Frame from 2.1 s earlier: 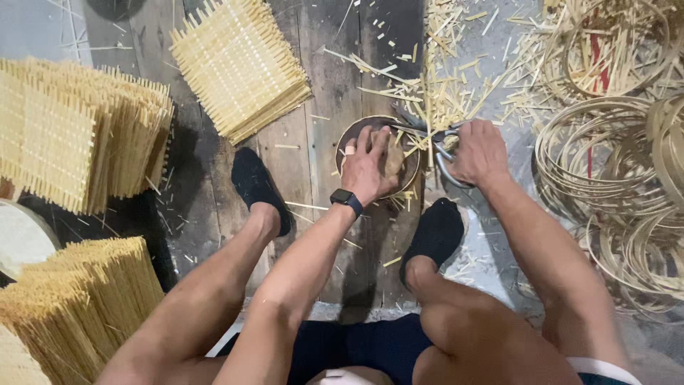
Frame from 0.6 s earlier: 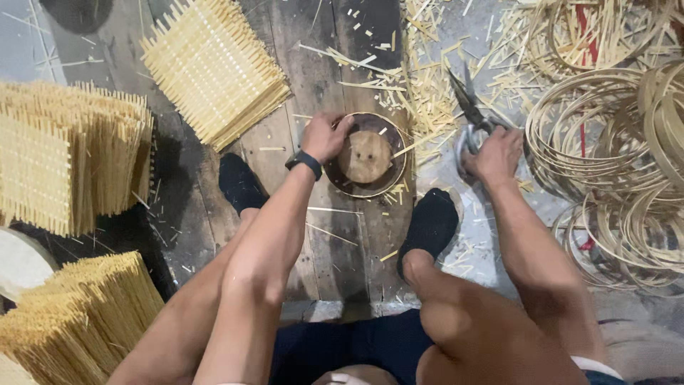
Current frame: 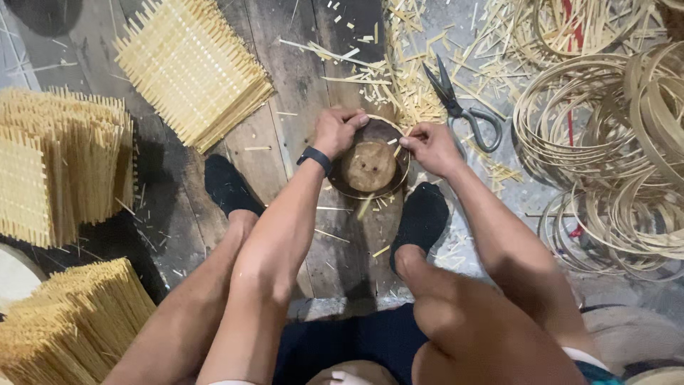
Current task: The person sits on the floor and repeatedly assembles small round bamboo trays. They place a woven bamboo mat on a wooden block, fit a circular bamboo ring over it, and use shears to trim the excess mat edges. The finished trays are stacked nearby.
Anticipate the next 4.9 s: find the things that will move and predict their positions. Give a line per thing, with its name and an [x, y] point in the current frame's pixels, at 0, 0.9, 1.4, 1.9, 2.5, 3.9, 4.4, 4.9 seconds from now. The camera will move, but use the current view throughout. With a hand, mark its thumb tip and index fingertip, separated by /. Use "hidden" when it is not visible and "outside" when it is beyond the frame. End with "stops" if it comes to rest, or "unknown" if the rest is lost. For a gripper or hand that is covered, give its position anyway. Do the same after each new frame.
round bamboo tray: [369, 158] [368, 158] [366, 153] [363, 144] [363, 143] hidden hidden hidden
round wooden mold block: [370, 163] [370, 159] [367, 151] [386, 155] [389, 161] [344, 133] hidden hidden
square woven bamboo mat: [190, 66] [190, 66] [190, 66] [190, 66] [190, 66] [176, 57] [322, 134] [346, 134]
left hand: [364, 119]/[361, 113] [330, 155]/[326, 154] [346, 180]/[349, 185] [348, 167]/[342, 150] [341, 136]/[342, 122] [211, 109]/[197, 96] [324, 178]/[326, 160] [311, 147]/[303, 142]
right hand: [403, 141]/[407, 142] [405, 156]/[407, 159] [398, 168]/[399, 172] [372, 163]/[394, 141] [393, 166]/[389, 157] [381, 162]/[378, 167] [409, 127]/[396, 128] [388, 136]/[395, 130]

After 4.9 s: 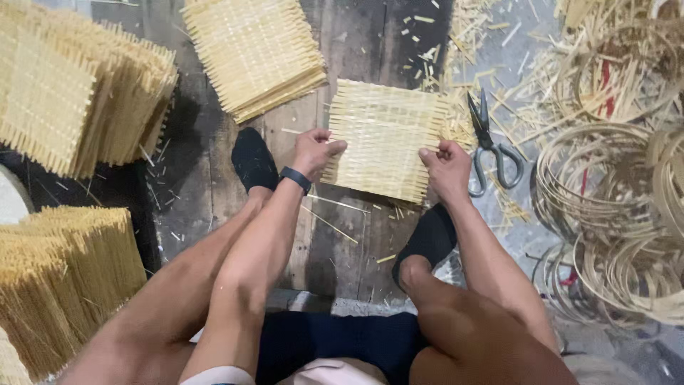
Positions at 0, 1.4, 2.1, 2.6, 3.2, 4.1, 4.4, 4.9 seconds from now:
square woven bamboo mat: [385, 140] [407, 153] stops
thin bamboo ring: hidden outside [515, 239] [479, 274] [433, 163] [415, 122] [406, 137] [405, 139]
left hand: [344, 144]/[336, 138] [388, 124]/[377, 101] [461, 162]/[478, 167] [447, 126]/[448, 189] [370, 107]/[380, 128] [339, 93]/[347, 113] [358, 129]/[356, 125] [360, 140]/[355, 132]
right hand: [423, 152]/[430, 148] outside [519, 194]/[543, 179] [451, 204]/[457, 208] [492, 148]/[516, 121] [498, 129]/[482, 130] [457, 137]/[464, 132] [453, 143]/[459, 139]

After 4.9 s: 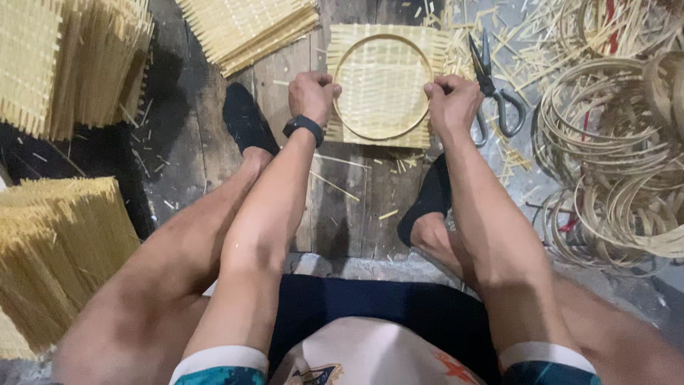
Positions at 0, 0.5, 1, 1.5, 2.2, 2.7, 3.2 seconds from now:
square woven bamboo mat: [385, 86] [385, 86] [385, 86] [399, 83] [390, 96] [388, 92] [388, 101]
thin bamboo ring: [383, 87] [384, 93] [384, 98] [398, 95] [389, 105] stops
left hand: [337, 89]/[331, 81] [338, 93]/[330, 86] [339, 100]/[331, 94] [387, 50]/[388, 46] [382, 51]/[379, 58] [346, 79]/[343, 78] [351, 102]/[346, 99]
right hand: [431, 88]/[436, 83] [432, 88]/[437, 85] [427, 96]/[433, 90] [362, 156]/[365, 110] [412, 47]/[413, 71] [355, 60]/[375, 54] [465, 49]/[470, 35]

